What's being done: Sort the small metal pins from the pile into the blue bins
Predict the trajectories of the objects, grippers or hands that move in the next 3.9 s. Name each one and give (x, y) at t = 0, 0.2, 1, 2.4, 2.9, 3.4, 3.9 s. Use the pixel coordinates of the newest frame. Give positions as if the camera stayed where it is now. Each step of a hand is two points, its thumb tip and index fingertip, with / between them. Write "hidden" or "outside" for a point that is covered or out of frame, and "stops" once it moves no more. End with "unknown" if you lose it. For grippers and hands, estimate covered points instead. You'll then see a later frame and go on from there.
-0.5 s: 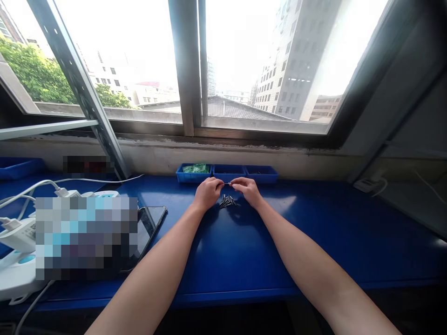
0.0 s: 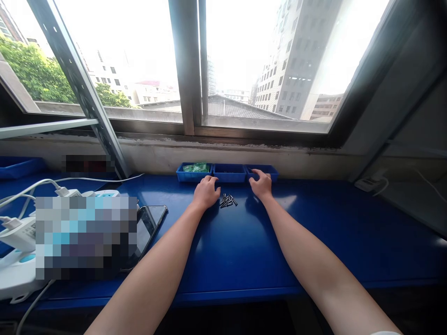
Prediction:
small metal pin: hidden hidden hidden (228, 187) (230, 186) (228, 185) (240, 174)
left hand: (220, 187)/(219, 180) (220, 189)/(219, 186) (222, 192)/(223, 192) (227, 187)/(227, 190) (228, 187)/(229, 189) (224, 185)/(224, 191) (223, 186)/(221, 172)
right hand: (252, 178)/(251, 170) (256, 179)/(258, 169) (233, 190)/(234, 194) (230, 187)/(231, 188) (231, 182)/(234, 192) (233, 185)/(231, 184) (246, 179)/(243, 174)

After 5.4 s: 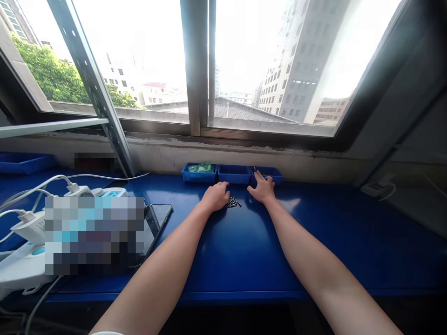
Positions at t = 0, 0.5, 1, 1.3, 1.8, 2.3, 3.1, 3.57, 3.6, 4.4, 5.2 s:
small metal pin: hidden hidden hidden hidden (233, 189) (232, 188) (233, 183) (246, 170) (246, 170) hidden hidden
left hand: (229, 192)/(229, 185) (230, 192)/(229, 185) (225, 189)/(224, 189) (226, 191)/(225, 191) (231, 192)/(233, 190) (230, 189)/(230, 190) (229, 188)/(228, 184) (225, 189)/(225, 188) (225, 189)/(225, 188) (222, 193)/(229, 193) (225, 196)/(226, 196)
right hand: (249, 186)/(254, 172) (246, 188)/(255, 170) (239, 199)/(242, 202) (240, 199)/(243, 201) (236, 192)/(235, 193) (235, 189)/(232, 192) (239, 184)/(238, 183) (244, 189)/(245, 172) (243, 190)/(245, 172) (233, 196)/(228, 193) (233, 201)/(229, 200)

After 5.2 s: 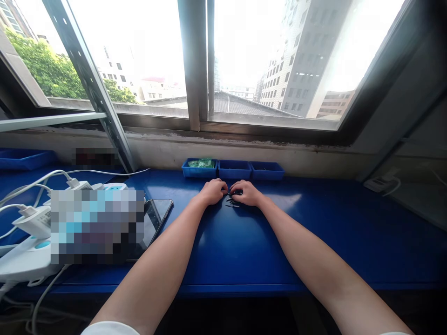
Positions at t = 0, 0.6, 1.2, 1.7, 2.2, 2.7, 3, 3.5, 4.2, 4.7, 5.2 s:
small metal pin: hidden (230, 185) (232, 180) (241, 171) (248, 166) (248, 167) (249, 167) hidden hidden hidden hidden
left hand: (225, 191)/(227, 192) (227, 181)/(229, 183) (230, 181)/(230, 184) (228, 184)/(229, 181) (226, 184)/(227, 186) (227, 188)/(229, 187) (228, 189)/(230, 187) (225, 193)/(237, 193) (230, 188)/(235, 184) (235, 184)/(235, 185) (234, 181)/(235, 182)
right hand: (234, 196)/(230, 196) (232, 189)/(232, 190) (235, 181)/(234, 181) (243, 178)/(241, 172) (247, 182)/(247, 168) (247, 184)/(246, 169) (246, 184)/(246, 170) (243, 187)/(242, 188) (243, 182)/(236, 179) (236, 178)/(239, 184) (240, 173)/(243, 188)

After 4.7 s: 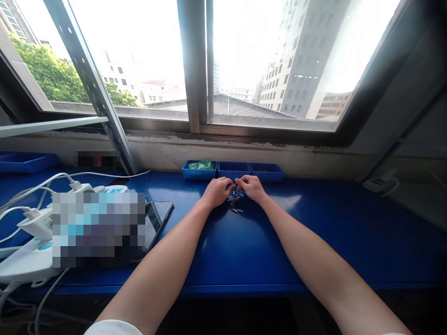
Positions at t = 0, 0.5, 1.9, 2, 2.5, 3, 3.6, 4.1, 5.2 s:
small metal pin: (235, 183) (236, 183) (248, 166) (248, 166) (249, 167) hidden hidden hidden hidden
small metal pin: hidden hidden hidden hidden hidden hidden (234, 187) (234, 183) (258, 168)
right hand: (235, 180)/(238, 186) (239, 174)/(242, 189) (245, 181)/(247, 170) (245, 181)/(247, 170) (245, 182)/(247, 169) (257, 181)/(265, 168) (236, 190)/(234, 190) (238, 184)/(236, 187) (257, 180)/(260, 169)

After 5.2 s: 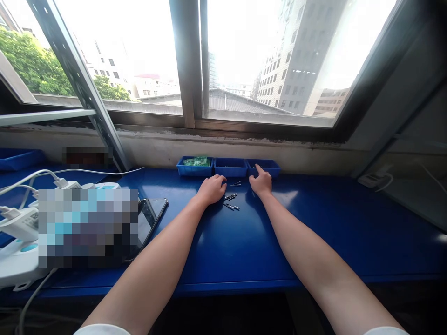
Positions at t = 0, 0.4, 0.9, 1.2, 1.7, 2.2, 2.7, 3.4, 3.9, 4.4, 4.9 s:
right hand: (253, 176)/(256, 165) (245, 178)/(242, 176) (238, 185)/(237, 186) (239, 182)/(234, 179) (237, 176)/(235, 175) (231, 177)/(233, 179) (232, 183)/(233, 184) (260, 176)/(263, 167) (257, 175)/(257, 170) (235, 194)/(232, 192) (234, 190)/(233, 192)

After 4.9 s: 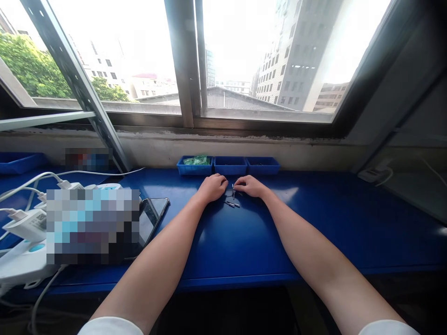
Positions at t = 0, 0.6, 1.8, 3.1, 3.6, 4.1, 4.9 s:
small metal pin: (233, 187) (230, 177) (230, 175) hidden hidden hidden hidden
small metal pin: hidden hidden (239, 189) (239, 189) hidden hidden (230, 183)
left hand: (228, 181)/(228, 183) (231, 182)/(235, 176) (230, 174)/(228, 178) (224, 180)/(226, 178) (224, 184)/(229, 182) stops
right hand: (234, 188)/(233, 189) (232, 173)/(234, 184) (233, 176)/(231, 173) (254, 175)/(257, 164) (240, 190)/(234, 188) (239, 190)/(238, 192) (230, 179)/(233, 181)

